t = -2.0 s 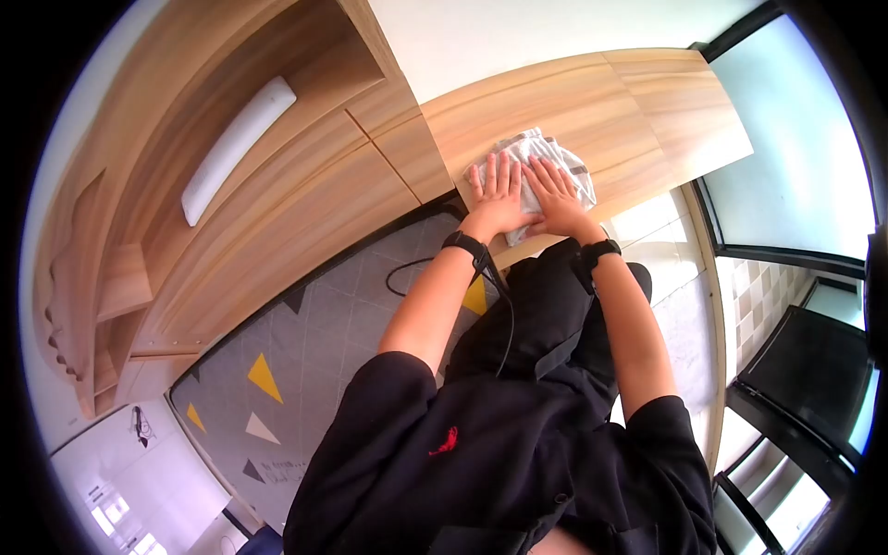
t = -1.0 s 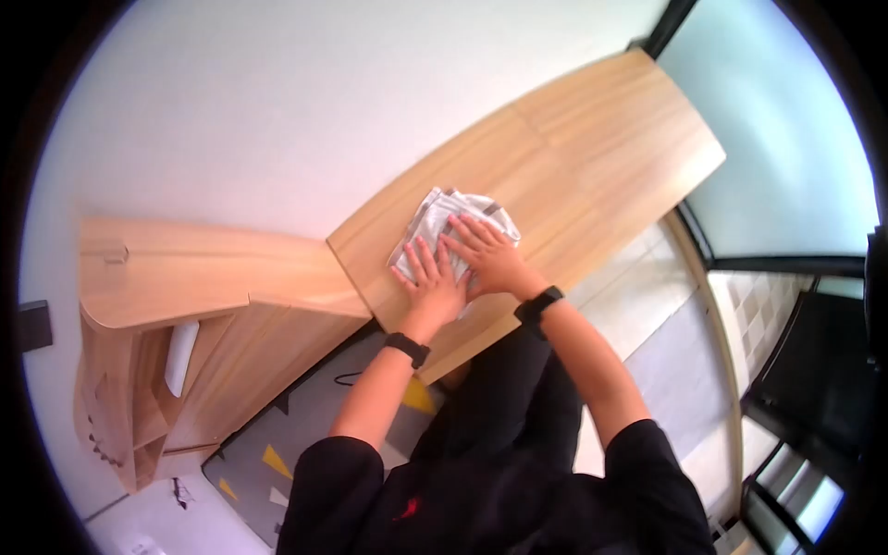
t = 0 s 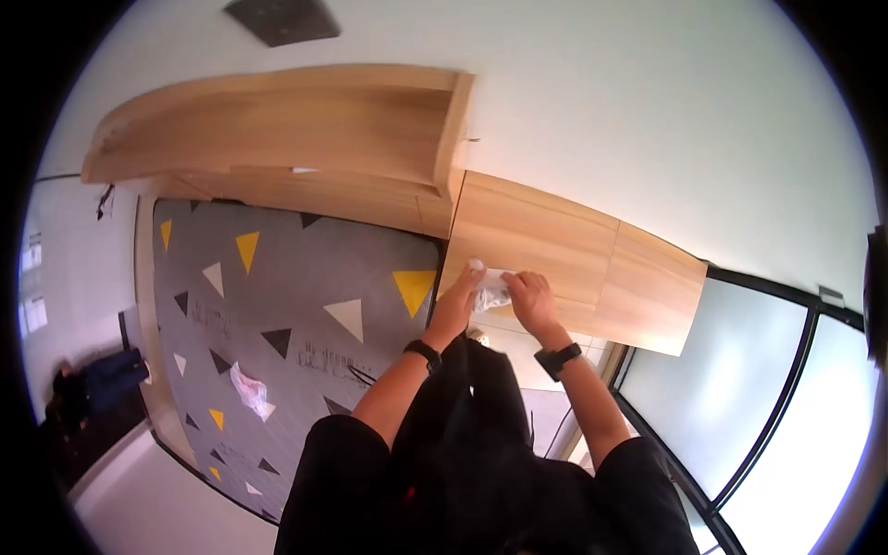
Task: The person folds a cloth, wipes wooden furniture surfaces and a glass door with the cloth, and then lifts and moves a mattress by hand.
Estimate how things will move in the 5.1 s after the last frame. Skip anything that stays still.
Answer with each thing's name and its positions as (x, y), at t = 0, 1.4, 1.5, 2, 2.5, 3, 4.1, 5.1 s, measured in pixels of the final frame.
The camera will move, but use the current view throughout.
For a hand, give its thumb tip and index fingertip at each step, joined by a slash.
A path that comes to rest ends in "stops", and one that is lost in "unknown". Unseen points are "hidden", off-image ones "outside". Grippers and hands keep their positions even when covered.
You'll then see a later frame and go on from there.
white cloth with brown stripes: (490, 287) (536, 273) (537, 274) (505, 280) (520, 284) (513, 277) (567, 256) (550, 252)
left hand: (476, 285)/(484, 262) (495, 292)/(484, 279) (498, 295)/(486, 282) (479, 307)/(471, 290) (481, 304)/(478, 297) (484, 311)/(480, 298) (501, 277)/(494, 274) (492, 281)/(481, 271)
right hand: (513, 280)/(507, 269) (593, 283)/(598, 272) (579, 287)/(588, 271) (535, 284)/(540, 271) (571, 307)/(571, 301) (552, 279)/(554, 276) (632, 295)/(633, 279) (596, 284)/(611, 265)

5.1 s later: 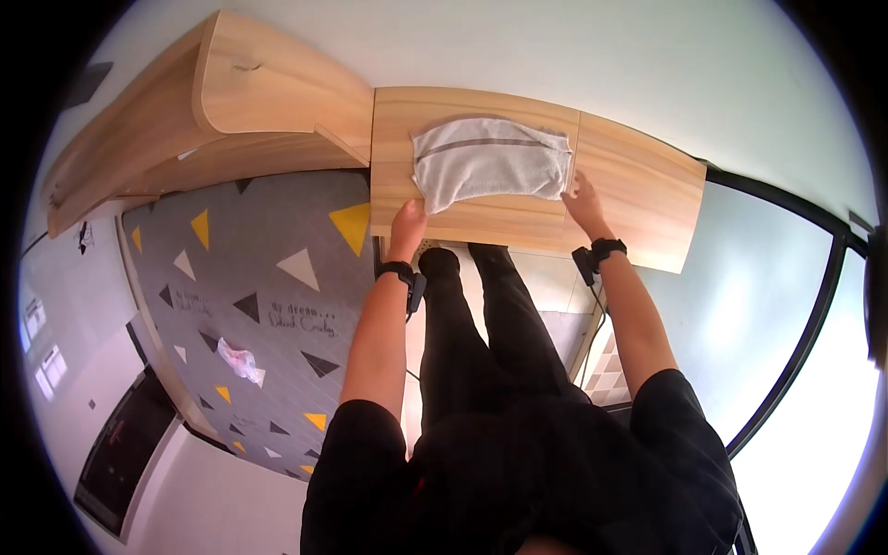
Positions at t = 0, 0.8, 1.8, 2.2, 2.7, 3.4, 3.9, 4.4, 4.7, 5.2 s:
white cloth with brown stripes: (491, 160) (497, 162) (486, 195) (485, 193) (486, 193) (483, 192) (495, 180) (528, 167) (512, 216) (649, 242)
left hand: (425, 206)/(413, 197) (439, 215)/(431, 218) (417, 221)/(410, 236) (422, 226)/(416, 237) (419, 230)/(415, 239) (415, 234)/(412, 242) (394, 164)/(400, 170) (421, 202)/(424, 205) (429, 212)/(431, 220) (572, 173)/(569, 178)
right hand: (559, 190)/(575, 165) (553, 202)/(551, 204) (545, 239)/(538, 244) (549, 235)/(542, 240) (556, 231)/(547, 236) (553, 228)/(544, 236) (598, 184)/(587, 186) (597, 230)/(586, 232) (583, 263)/(568, 263) (683, 315)/(675, 308)

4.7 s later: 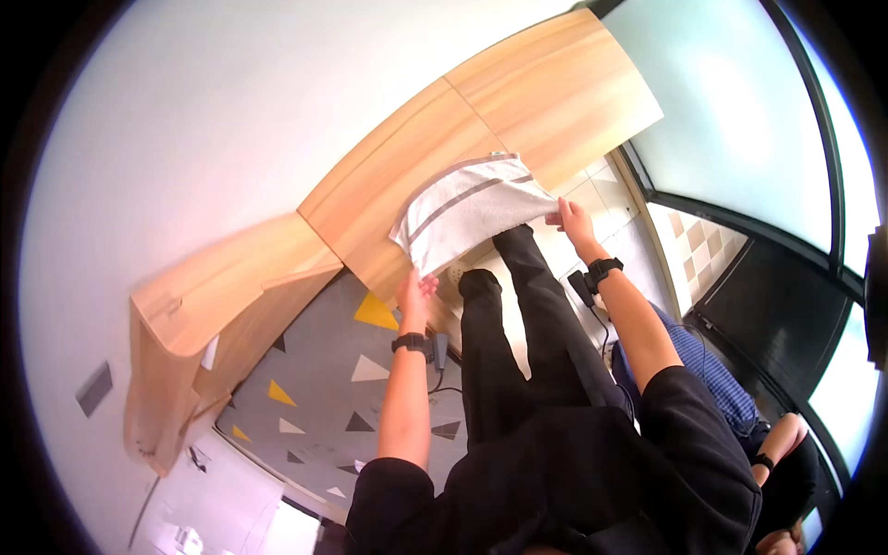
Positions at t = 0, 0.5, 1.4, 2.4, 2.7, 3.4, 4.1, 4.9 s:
white cloth with brown stripes: (469, 208) (583, 119) (575, 106) (519, 164) (498, 186) (498, 197) (507, 157) (480, 172)
left hand: (408, 263)/(416, 267) (457, 138)/(462, 143) (564, 119)/(538, 94) (496, 182)/(502, 149) (445, 220)/(436, 194) (434, 173)/(437, 162) (400, 166)/(412, 156) (407, 183)/(401, 181)
right hand: (560, 189)/(550, 200) (684, 149)/(670, 150) (585, 118)/(599, 88) (517, 191)/(547, 169) (548, 218)/(558, 203) (561, 239)/(561, 237) (566, 224)/(575, 212) (546, 211)/(553, 206)

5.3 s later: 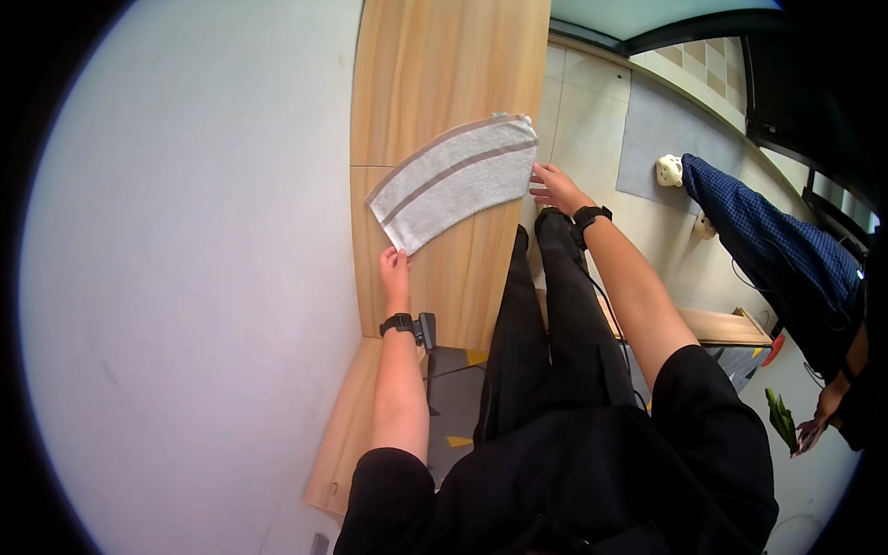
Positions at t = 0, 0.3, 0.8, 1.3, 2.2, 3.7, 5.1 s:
white cloth with brown stripes: (452, 178) (454, 177) (454, 177) (437, 176) (426, 184) (444, 195) (464, 211)
left hand: (401, 245)/(396, 245) (405, 241)/(402, 241) (403, 248)/(401, 247) (421, 245)/(418, 243) (419, 210)/(407, 201) (424, 172)/(400, 156) (488, 221)/(461, 209)
right hand: (532, 164)/(535, 166) (538, 165)/(541, 166) (534, 170)/(529, 173) (501, 163)/(503, 160) (494, 198)/(485, 185) (495, 177)/(495, 172) (495, 208)/(461, 182)

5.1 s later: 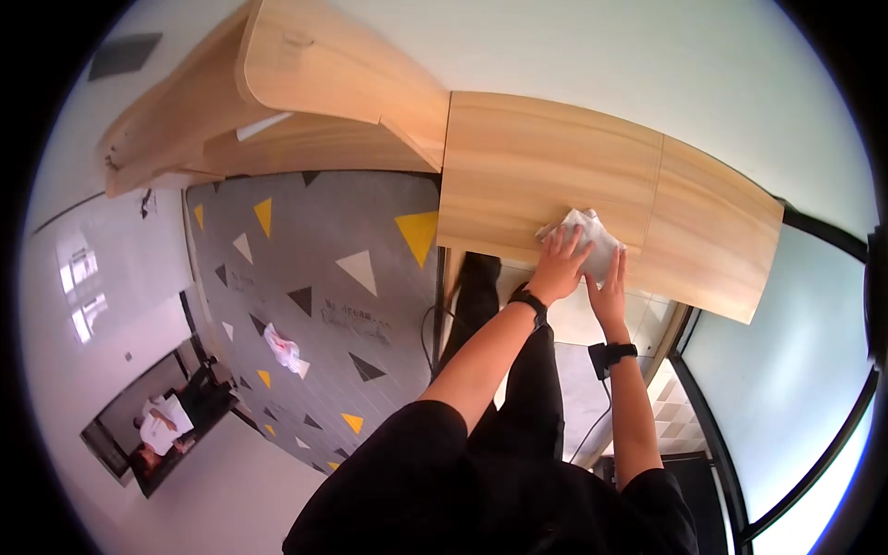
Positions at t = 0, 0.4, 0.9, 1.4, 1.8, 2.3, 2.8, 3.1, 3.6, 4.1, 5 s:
white cloth with brown stripes: (588, 241) (538, 229) (453, 217) (539, 302) (125, 153) (174, 117) (167, 121) (174, 117) (191, 111) (241, 331) (220, 325)
left hand: (577, 263)/(594, 242) (504, 241)/(524, 226) (435, 241)/(440, 214) (501, 291)/(507, 270) (137, 199)/(116, 179) (174, 150)/(164, 127) (176, 136)/(170, 114) (188, 140)/(179, 117) (203, 135)/(190, 106) (235, 346)/(234, 336) (213, 352)/(215, 339)
right hand: (588, 270)/(617, 244) (526, 260)/(551, 223) (463, 247)/(460, 205) (549, 272)/(549, 249) (143, 122)/(112, 83) (184, 128)/(171, 96) (167, 132)/(156, 107) (175, 127)/(169, 104) (203, 136)/(201, 135) (228, 327)/(236, 315) (225, 306)/(214, 282)

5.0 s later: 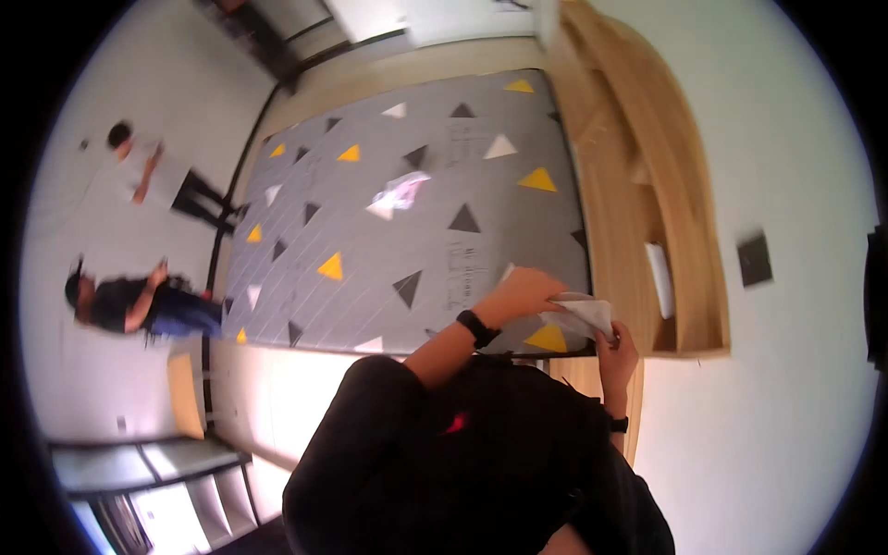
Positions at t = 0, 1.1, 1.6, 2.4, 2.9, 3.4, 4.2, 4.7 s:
white cloth with brown stripes: (576, 312) (697, 294) (697, 259) (689, 317) hidden hidden (581, 538) outside
left hand: (557, 304)/(550, 288) (676, 304)/(683, 280) (679, 260)/(677, 247) (662, 293)/(671, 287) unknown
right hand: (593, 324)/(606, 315) (695, 303)/(722, 281) (690, 262)/(709, 244) (716, 344)/(728, 344) unknown

